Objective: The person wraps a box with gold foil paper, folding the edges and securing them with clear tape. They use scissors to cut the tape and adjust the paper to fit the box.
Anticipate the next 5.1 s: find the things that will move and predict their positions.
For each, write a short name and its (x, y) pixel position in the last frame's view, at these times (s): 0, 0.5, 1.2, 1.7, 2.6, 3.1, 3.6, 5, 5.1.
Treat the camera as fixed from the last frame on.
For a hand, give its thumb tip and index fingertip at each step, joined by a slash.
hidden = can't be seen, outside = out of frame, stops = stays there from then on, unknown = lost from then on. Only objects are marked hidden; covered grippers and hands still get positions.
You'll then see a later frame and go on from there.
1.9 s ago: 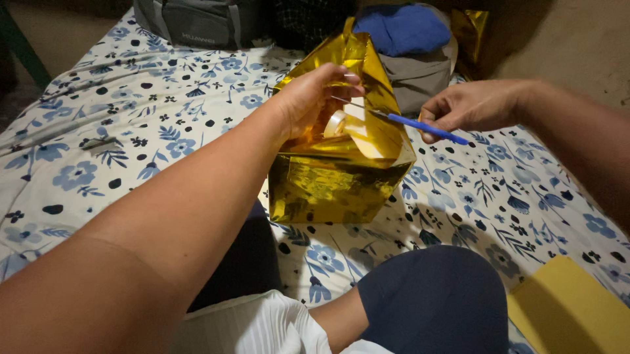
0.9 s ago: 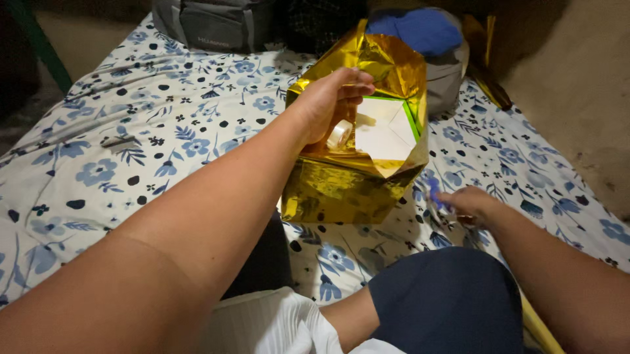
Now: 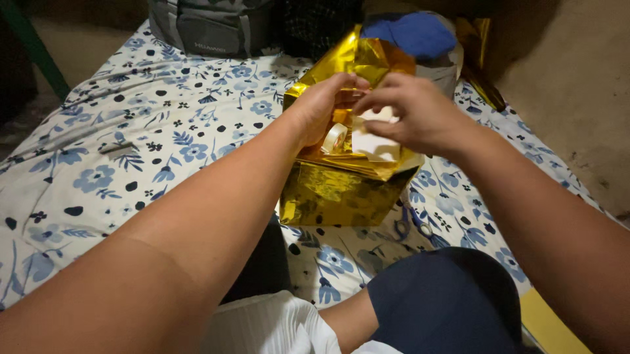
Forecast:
roll of clear tape: (335, 139) (340, 126) (470, 163) (439, 221) (434, 217) stops
left hand: (351, 76)/(367, 88) (353, 79)/(366, 89) (360, 85)/(371, 98) (359, 88)/(372, 100) (359, 90)/(372, 102) (355, 81)/(370, 94) (354, 68)/(371, 90) (361, 73)/(373, 95) (361, 68)/(373, 94)
right hand: (364, 132)/(356, 115) (354, 128)/(351, 112) (483, 167)/(488, 162) (449, 224)/(449, 224) (455, 176)/(458, 180) (397, 79)/(394, 77) (382, 83)/(383, 66) (372, 82)/(376, 72) (373, 77)/(380, 71)

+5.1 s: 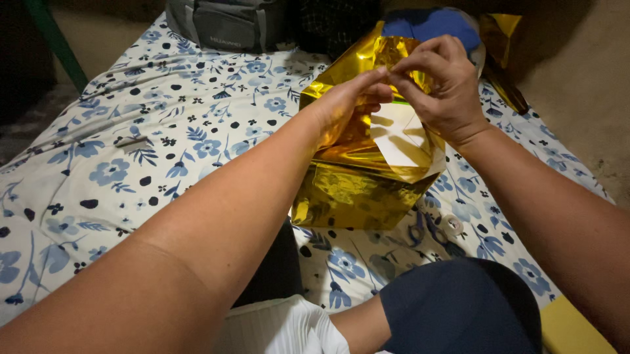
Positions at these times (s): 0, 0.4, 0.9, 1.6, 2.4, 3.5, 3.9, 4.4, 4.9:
small strip of clear tape: (389, 75) (444, 38) hidden hidden hidden hidden hidden hidden hidden
left hand: (382, 69)/(392, 96) (383, 76)/(392, 94) (359, 118)/(359, 101) (367, 120)/(360, 106) (381, 133)/(363, 102) (371, 135)/(339, 85) (325, 123)/(318, 81) (329, 115)/(292, 88) (334, 112)/(307, 84)
right hand: (395, 79)/(402, 73) (454, 39)/(463, 33) (459, 90)/(463, 89) (408, 83)/(410, 84) (398, 83)/(398, 83) (451, 105)/(454, 104) (470, 119)/(443, 114) (468, 117)/(437, 113) (455, 104)/(451, 106)

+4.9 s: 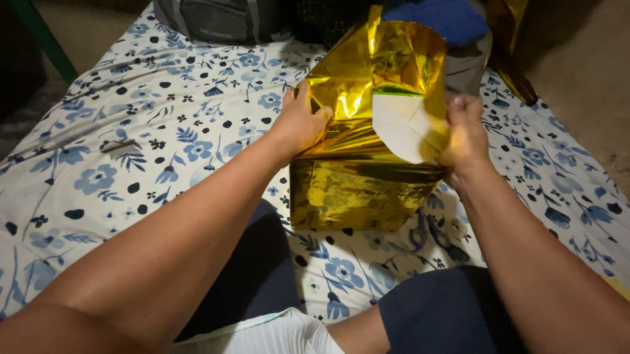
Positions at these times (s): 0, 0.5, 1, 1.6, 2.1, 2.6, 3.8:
box wrapped in gold foil paper: (366, 149) (353, 149) (360, 153) (364, 154) (353, 153) (355, 153) (359, 152)
left hand: (329, 110)/(300, 80) (354, 124)/(349, 93) (352, 120)/(353, 85) (366, 126)/(374, 84) (363, 131)/(351, 98) (377, 138)/(370, 116) (366, 133)/(363, 125)
right hand: (457, 99)/(452, 101) (417, 94)/(417, 95) (401, 102)/(402, 103) (405, 83)/(397, 84) (391, 83)/(385, 83) (391, 80)/(385, 82) (388, 105)/(384, 108)

